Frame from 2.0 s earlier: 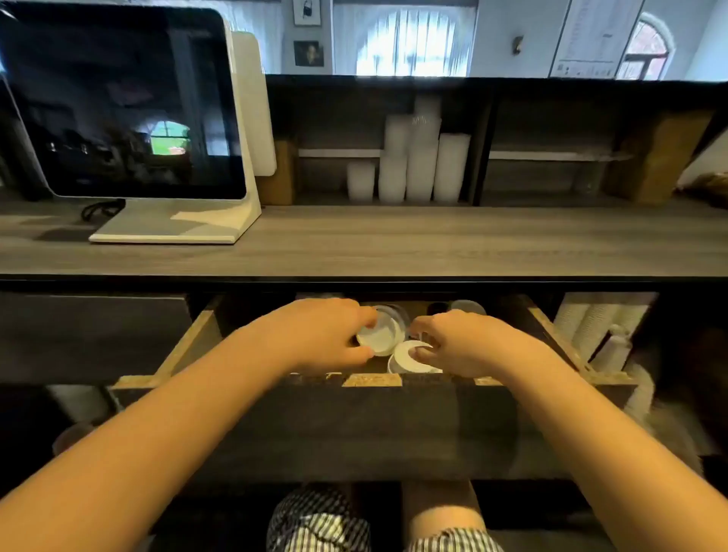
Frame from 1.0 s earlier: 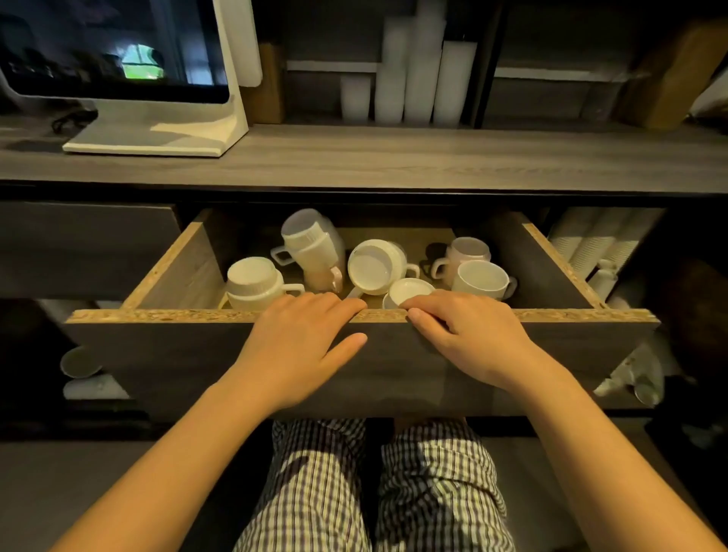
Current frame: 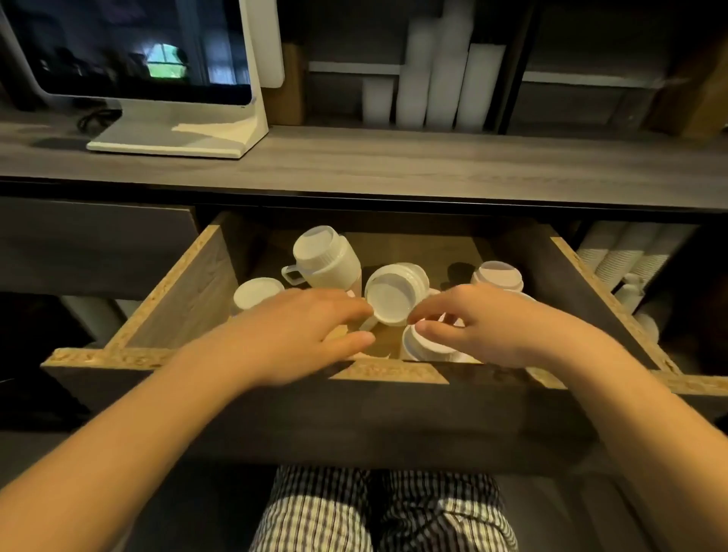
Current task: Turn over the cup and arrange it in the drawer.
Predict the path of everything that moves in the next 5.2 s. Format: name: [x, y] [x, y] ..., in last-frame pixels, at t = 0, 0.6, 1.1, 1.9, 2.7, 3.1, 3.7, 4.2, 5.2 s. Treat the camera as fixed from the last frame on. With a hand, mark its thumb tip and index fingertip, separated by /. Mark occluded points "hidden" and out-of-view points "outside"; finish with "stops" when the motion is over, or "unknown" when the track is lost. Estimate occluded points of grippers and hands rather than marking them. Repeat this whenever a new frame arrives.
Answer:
large white mug: [326, 259] [338, 258] [331, 258] [336, 228] [336, 267] [331, 321] [321, 344] [331, 343] [331, 343]
large white mug: [257, 296] [257, 296] [257, 296] [257, 296] [257, 296] [257, 296] [257, 296] [263, 310] [311, 236]
left hand: [378, 332]/[389, 301] [344, 255]/[333, 224] [327, 275]/[318, 236] [335, 207]/[323, 212] [313, 269]/[333, 246] [309, 323]/[332, 298] [297, 313]/[317, 287] [280, 327]/[295, 275] [308, 273]/[314, 213]
right hand: [408, 322]/[395, 317] [379, 253]/[378, 252] [360, 264]/[353, 253] [360, 251]/[363, 191] [324, 288]/[328, 226] [305, 335]/[328, 293] [292, 349]/[317, 304] [314, 284]/[315, 270] [341, 217]/[322, 234]

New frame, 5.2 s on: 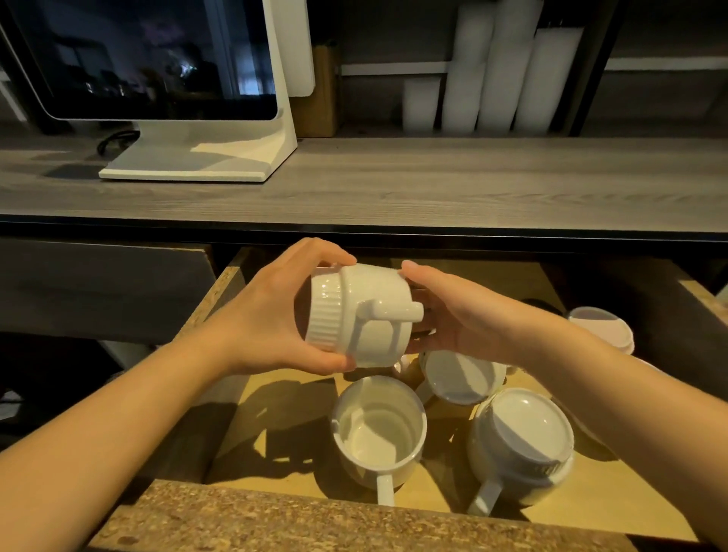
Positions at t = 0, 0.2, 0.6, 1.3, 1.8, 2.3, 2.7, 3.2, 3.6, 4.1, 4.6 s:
large white mug: [359, 315] [353, 307] [345, 320] [263, 390] [257, 412] [269, 416] [272, 416] [270, 426] [306, 420] stops
large white mug: [464, 373] [464, 373] [464, 373] [464, 373] [464, 373] [464, 373] [464, 373] [464, 373] [464, 373] [480, 359] [484, 362]
left hand: [353, 360]/[360, 268] [351, 353]/[353, 261] [334, 292]/[344, 268] [265, 359]/[272, 357] [263, 374]/[256, 376] [301, 441]/[335, 355] [301, 438]/[325, 368] [305, 446]/[323, 374] [374, 364]/[372, 333] [510, 346]/[448, 323] [507, 359]/[455, 308]
right hand: [394, 268]/[367, 287] [391, 279]/[360, 289] [366, 298]/[358, 286] [255, 415]/[278, 335] [263, 416]/[273, 354] [347, 457]/[341, 373] [353, 450]/[375, 379] [359, 450]/[381, 380] [397, 340]/[404, 304] [499, 329]/[498, 311] [507, 346]/[504, 333]

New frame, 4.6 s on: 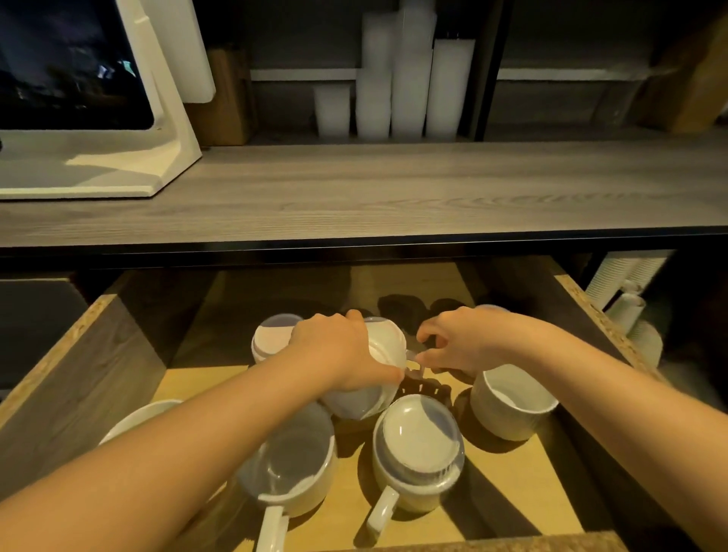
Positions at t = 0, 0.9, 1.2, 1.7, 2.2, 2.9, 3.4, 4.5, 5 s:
large white mug: [362, 381] [362, 326] [375, 323] [406, 321] [416, 319] [584, 410] [592, 411] [543, 434] [541, 444]
small white ribbed mug: [513, 401] [513, 401] [513, 401] [513, 401] [513, 401] [497, 389] [500, 400] [489, 357] [487, 356]
left hand: [404, 368]/[360, 319] [358, 310]/[368, 303] [370, 309]/[376, 300] [409, 370]/[407, 269] [417, 375]/[415, 274] [499, 401]/[521, 341] [504, 404]/[546, 354] [479, 364]/[513, 314] [476, 355]/[493, 297]
right hand: [407, 355]/[410, 340] [391, 359]/[369, 278] [396, 339]/[381, 278] [397, 293]/[411, 289] [431, 328]/[408, 286] [553, 426]/[544, 332] [569, 439]/[544, 335] [513, 452]/[528, 385] [507, 470]/[512, 397]

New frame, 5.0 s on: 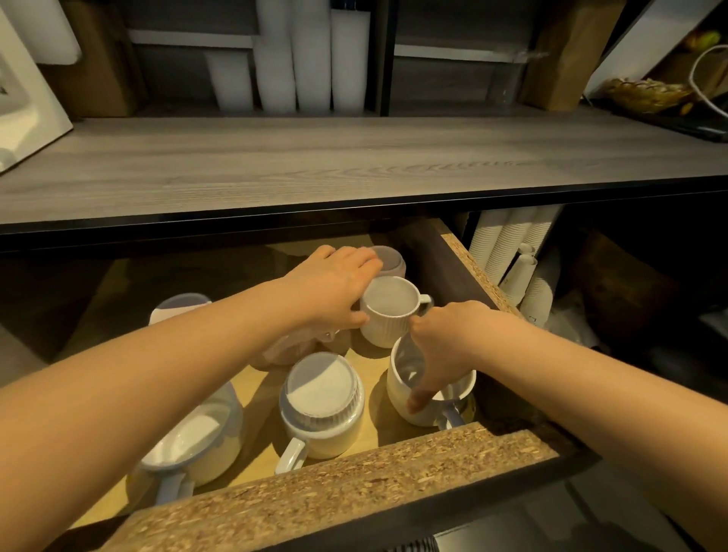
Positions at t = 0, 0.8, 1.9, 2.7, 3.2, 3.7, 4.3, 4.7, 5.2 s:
large white mug: [196, 438] [196, 438] [196, 438] [206, 435] [201, 435] [196, 434] [184, 427] stops
large white mug: [322, 404] [327, 412] [305, 274] [300, 392] [309, 398] [300, 404] [309, 409] stops
pink ribbed mug: [180, 311] [180, 311] [180, 311] [180, 311] [180, 311] [180, 311] [183, 336] [190, 337] [159, 298]
left hand: [376, 312]/[390, 258] [346, 434]/[361, 354] [300, 295]/[309, 239] [215, 467]/[254, 375] [219, 459]/[251, 373] [220, 455]/[251, 370] [192, 340]/[195, 296] [221, 331]/[210, 290] [173, 317]/[173, 254]
right hand: [399, 405]/[410, 345] [356, 308]/[344, 271] [331, 291]/[324, 221] [270, 420]/[273, 341] [270, 428]/[284, 349] [259, 439]/[273, 359] [270, 440]/[275, 358] [256, 412]/[271, 343] [204, 306]/[212, 257]

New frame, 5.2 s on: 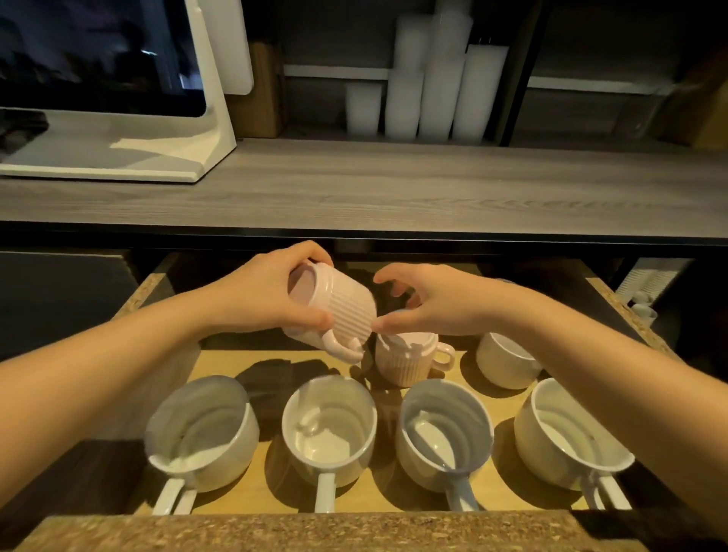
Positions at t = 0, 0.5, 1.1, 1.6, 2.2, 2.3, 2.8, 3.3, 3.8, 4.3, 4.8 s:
pink ribbed mug: [332, 307] [302, 274] [250, 322] [239, 331] [237, 327] [237, 326] [237, 335] [237, 316] stops
pink ribbed mug: [406, 356] [406, 356] [406, 356] [406, 356] [406, 356] [406, 356] [406, 356] [405, 346] [402, 344] [400, 271] [373, 292]
left hand: [339, 326]/[340, 268] [285, 296]/[303, 239] [231, 315]/[249, 293] [224, 318]/[236, 298] [231, 325]/[230, 305] [231, 324]/[229, 306] [262, 321]/[263, 293] [372, 333]/[370, 304] [373, 349]/[365, 297] [396, 319]/[381, 244] [392, 323]/[372, 244]
right hand: [364, 319]/[364, 273] [326, 279]/[321, 241] [227, 328]/[254, 287] [219, 338]/[245, 300] [240, 335]/[251, 302] [238, 333]/[249, 301] [312, 336]/[300, 301] [400, 353]/[385, 301] [398, 361]/[385, 302] [409, 280]/[406, 232] [395, 279]/[390, 258]

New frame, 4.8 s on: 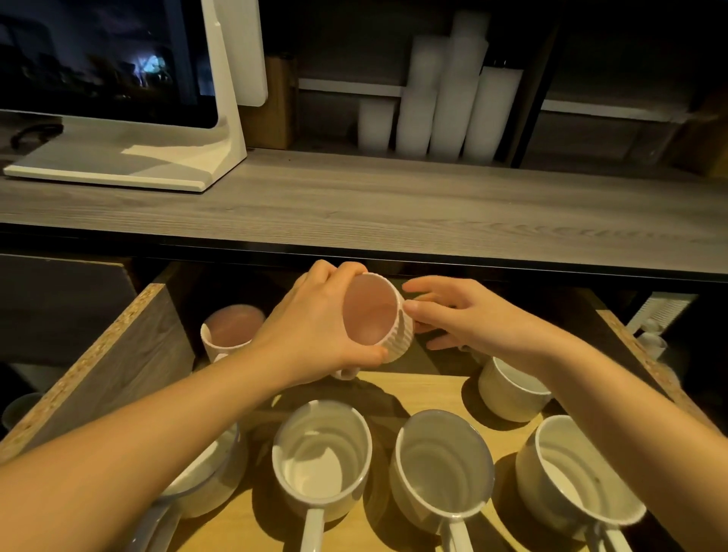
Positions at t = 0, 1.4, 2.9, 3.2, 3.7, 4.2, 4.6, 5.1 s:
pink ribbed mug: [373, 319] [334, 343] [334, 334] [334, 334] [334, 334] [334, 334] [338, 349] [335, 346]
small white ribbed mug: [515, 388] [515, 388] [518, 382] [513, 383] [479, 383] [460, 378] [458, 379] [416, 348]
left hand: [391, 351]/[375, 267] [256, 345]/[255, 313] [477, 369]/[480, 334] [453, 365]/[454, 329] [442, 369]/[443, 327] [439, 372]/[441, 335] [361, 348]/[353, 316] [346, 351]/[340, 322]
right hand: [396, 305]/[393, 281] [346, 323]/[350, 323] [515, 397]/[492, 327] [505, 393]/[490, 328] [459, 387]/[465, 331] [433, 382]/[465, 337] [447, 398]/[436, 331] [401, 358]/[404, 322]

